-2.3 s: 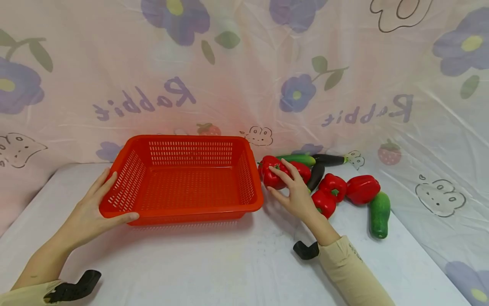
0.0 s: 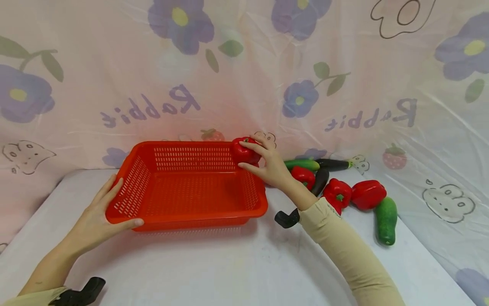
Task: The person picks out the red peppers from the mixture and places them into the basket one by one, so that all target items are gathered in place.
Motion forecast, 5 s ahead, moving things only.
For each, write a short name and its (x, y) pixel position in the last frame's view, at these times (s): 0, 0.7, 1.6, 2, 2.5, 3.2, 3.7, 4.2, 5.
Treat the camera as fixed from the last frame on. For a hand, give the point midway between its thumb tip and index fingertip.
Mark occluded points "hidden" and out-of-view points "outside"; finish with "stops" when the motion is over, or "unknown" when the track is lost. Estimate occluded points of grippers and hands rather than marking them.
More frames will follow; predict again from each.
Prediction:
red bell pepper: (246, 152) (236, 159) (163, 208) stops
right hand: (242, 155) (233, 162) (240, 160) (249, 157) (262, 156) (268, 164) (269, 170) (266, 172) (269, 176)

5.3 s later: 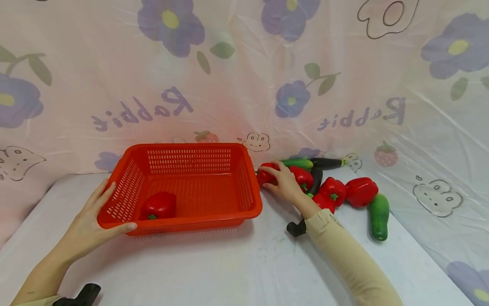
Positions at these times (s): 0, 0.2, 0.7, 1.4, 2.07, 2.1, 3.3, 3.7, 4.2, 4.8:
red bell pepper: (268, 173) (268, 174) (271, 171) (274, 164) (271, 154) (270, 154) (239, 162) (227, 177) (223, 189) (218, 199)
right hand: (264, 178) (264, 178) (266, 174) (271, 167) (267, 157) (267, 156) (237, 169) (226, 184) (221, 197) (217, 199)

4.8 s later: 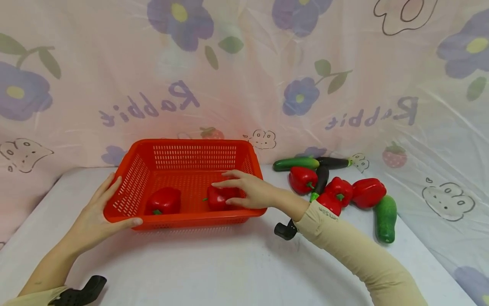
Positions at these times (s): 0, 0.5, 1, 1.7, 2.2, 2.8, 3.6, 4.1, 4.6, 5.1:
right hand: (222, 196) (228, 190) (237, 177) (260, 169) (274, 164) (280, 168) (289, 174) (298, 170) (296, 173) (294, 176)

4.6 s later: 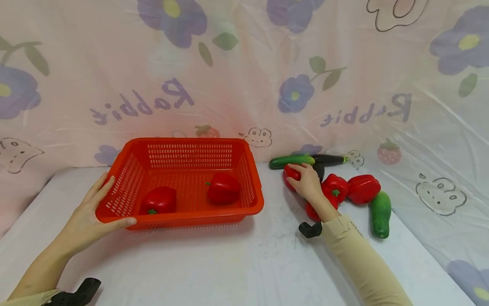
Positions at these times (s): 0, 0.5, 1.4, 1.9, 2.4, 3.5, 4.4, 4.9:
red bell pepper: (294, 177) (293, 175) (279, 168) (274, 158) (266, 149) (239, 146) (227, 157) (224, 161)
right hand: (292, 171) (290, 174) (276, 169) (272, 159) (265, 150) (237, 149) (225, 164) (228, 162)

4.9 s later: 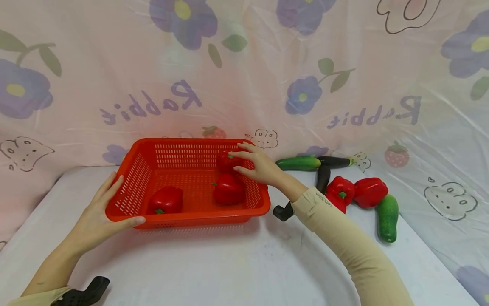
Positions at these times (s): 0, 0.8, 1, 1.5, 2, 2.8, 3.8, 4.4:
red bell pepper: (231, 162) (187, 170) stops
right hand: (234, 162) (252, 165) (256, 166) (275, 170) (290, 175) (307, 187) (324, 199) (332, 202)

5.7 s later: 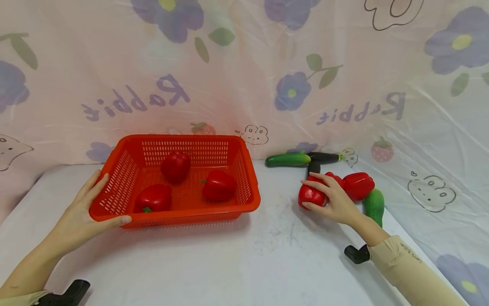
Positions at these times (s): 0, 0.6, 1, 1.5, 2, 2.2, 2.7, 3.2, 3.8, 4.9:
red bell pepper: (313, 195) (300, 172) (289, 167) (278, 164) (263, 155) (258, 153) (245, 148) (236, 149) (221, 162) (221, 162)
right hand: (307, 196) (294, 176) (282, 171) (271, 165) (255, 159) (250, 156) (238, 150) (229, 149) (231, 152) (263, 157)

